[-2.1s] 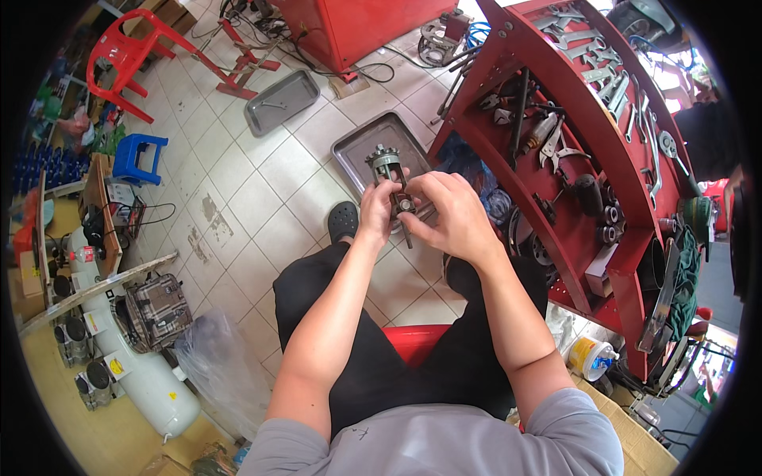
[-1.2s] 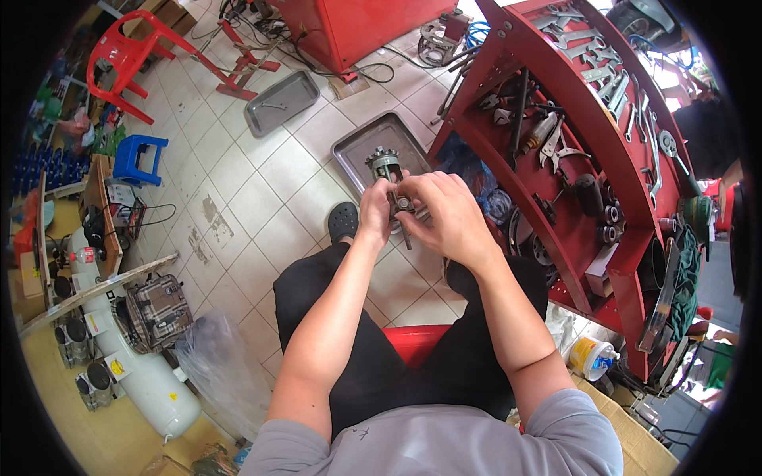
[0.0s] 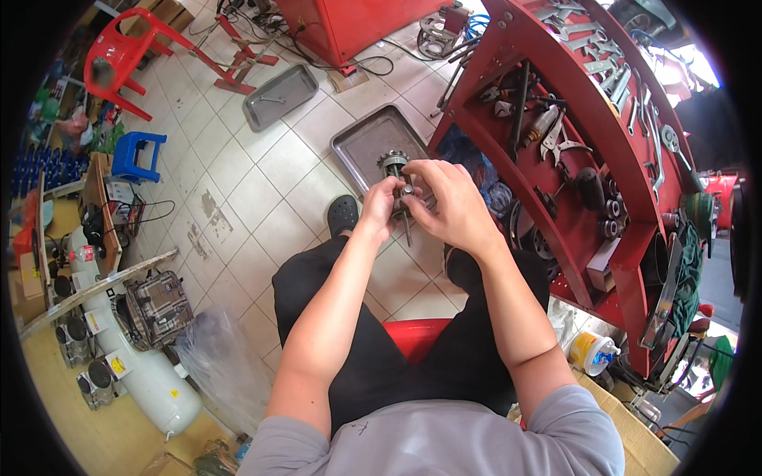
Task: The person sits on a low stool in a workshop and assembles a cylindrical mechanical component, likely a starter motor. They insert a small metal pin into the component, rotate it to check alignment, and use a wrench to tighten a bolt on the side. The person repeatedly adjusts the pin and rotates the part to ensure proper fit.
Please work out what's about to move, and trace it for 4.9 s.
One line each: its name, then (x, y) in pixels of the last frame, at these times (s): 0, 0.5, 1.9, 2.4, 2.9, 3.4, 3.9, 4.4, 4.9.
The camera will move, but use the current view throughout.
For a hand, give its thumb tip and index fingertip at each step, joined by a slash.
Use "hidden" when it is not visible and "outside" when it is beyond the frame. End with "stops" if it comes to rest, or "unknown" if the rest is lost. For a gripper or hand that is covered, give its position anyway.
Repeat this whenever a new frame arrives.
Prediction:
cylindrical metal component: (398, 181) (403, 191) (404, 198) stops

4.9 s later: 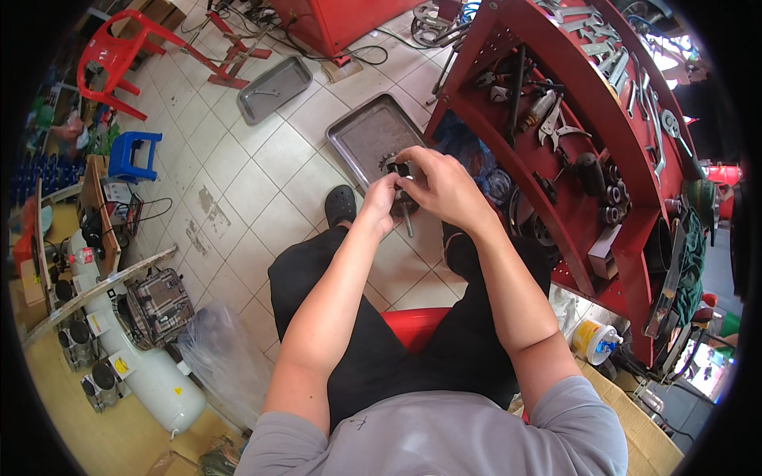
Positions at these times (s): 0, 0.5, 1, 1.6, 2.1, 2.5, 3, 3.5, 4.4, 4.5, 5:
cylindrical metal component: (401, 190) (402, 191) (402, 191) (402, 192) (401, 191) (403, 193) (402, 193) (388, 168) stops
left hand: (396, 174)/(412, 178) (395, 173)/(412, 177) (395, 172)/(412, 177) (399, 177)/(413, 179) (397, 175)/(412, 178) (400, 178)/(414, 180) (400, 173)/(413, 179) (364, 151)/(399, 155) (358, 149)/(394, 152) (355, 149)/(390, 148) (362, 150)/(395, 154)
right hand: (411, 184)/(404, 158) (413, 184)/(404, 156) (414, 184)/(408, 160) (409, 186)/(409, 164) (410, 183)/(403, 158) (409, 184)/(404, 166) (408, 186)/(416, 177) (405, 181)/(412, 172) (412, 193)/(413, 177) (406, 195)/(407, 176) (414, 190)/(414, 175)

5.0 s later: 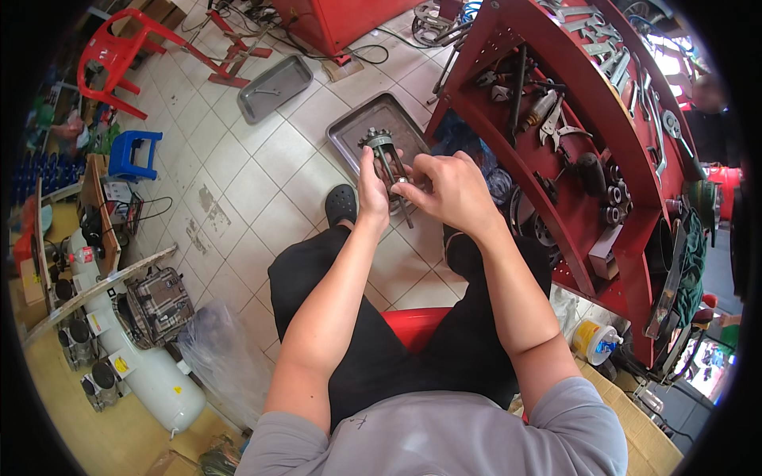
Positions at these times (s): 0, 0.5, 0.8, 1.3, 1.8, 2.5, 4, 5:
cylindrical metal component: (387, 165) (388, 166) (388, 167) (388, 166) (388, 166) (394, 175) (403, 175) (402, 166)
left hand: (363, 148)/(395, 152) (362, 147)/(397, 151) (362, 147)/(396, 150) (364, 148)/(395, 151) (363, 147)/(393, 151) (374, 158)/(404, 163) (389, 141)/(411, 155) (370, 142)/(391, 155)
right hand: (415, 189)/(415, 174) (407, 194)/(412, 177) (402, 193)/(413, 181) (410, 187)/(415, 181) (411, 190)/(411, 174) (424, 185)/(407, 161) (413, 190)/(409, 157) (416, 184)/(414, 153)

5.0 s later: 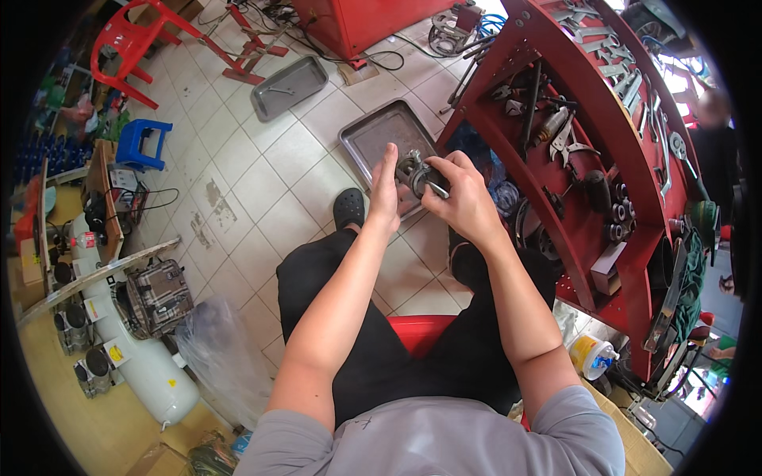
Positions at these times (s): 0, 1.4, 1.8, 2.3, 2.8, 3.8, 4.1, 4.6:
cylindrical metal component: (417, 174) (404, 174) (405, 177) (399, 176) (398, 173) (420, 161) (425, 165) (450, 156)
left hand: (386, 148)/(405, 162) (392, 147)/(417, 160) (384, 144)/(415, 163) (376, 145)/(408, 159) (365, 147)/(406, 166) (428, 163)/(421, 153) (393, 152)/(400, 145) (395, 191)/(390, 193)
right hand: (431, 192)/(430, 162) (412, 197)/(412, 168) (409, 200)/(414, 158) (409, 200)/(409, 156) (434, 184)/(430, 146) (444, 145)/(424, 164) (418, 157)/(409, 164) (432, 155)/(442, 163)

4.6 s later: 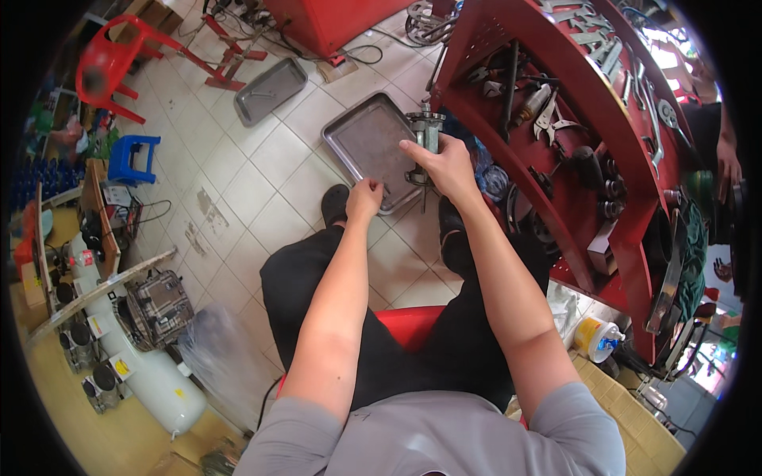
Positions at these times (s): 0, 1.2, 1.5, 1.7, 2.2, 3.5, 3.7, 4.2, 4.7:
cylindrical metal component: (426, 143) (425, 163) (404, 175) (388, 187) (507, 350) outside outside (512, 469) (527, 461)
long silver hex bolt: (387, 192) (393, 174) (395, 170) (369, 159) (397, 350) outside (410, 475) (415, 470) (428, 456)
left hand: (380, 183)/(375, 186) (392, 198)/(387, 194) (396, 174)/(388, 171) (376, 159)/(367, 156) (385, 351)/(362, 331) (405, 472)/(373, 473) (407, 467)/(376, 471) (414, 458)/(389, 470) (414, 454)/(413, 445)
right hand: (407, 143)/(419, 151) (412, 159)/(416, 166) (396, 176)/(399, 181) (391, 194)/(380, 187) (521, 368)/(498, 318) outside/(501, 468) outside/(502, 467) outside/(507, 455) outside/(526, 444)

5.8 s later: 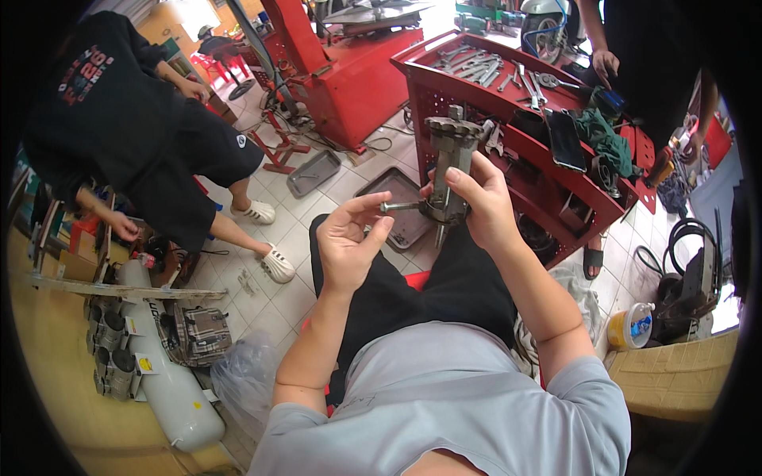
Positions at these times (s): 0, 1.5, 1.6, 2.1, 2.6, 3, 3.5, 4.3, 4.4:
left hand: (386, 221)/(380, 196) (382, 224)/(373, 194) (377, 218)/(373, 198) (373, 214)/(376, 203) (379, 213)/(383, 217) (383, 214)/(384, 209) (388, 207)/(391, 208) (386, 207)/(389, 200) (386, 212)/(386, 200)
right hand: (448, 173)/(439, 157) (442, 178)/(436, 154) (437, 181)/(433, 153) (432, 183)/(428, 158) (440, 186)/(434, 158) (439, 190)/(433, 155) stops

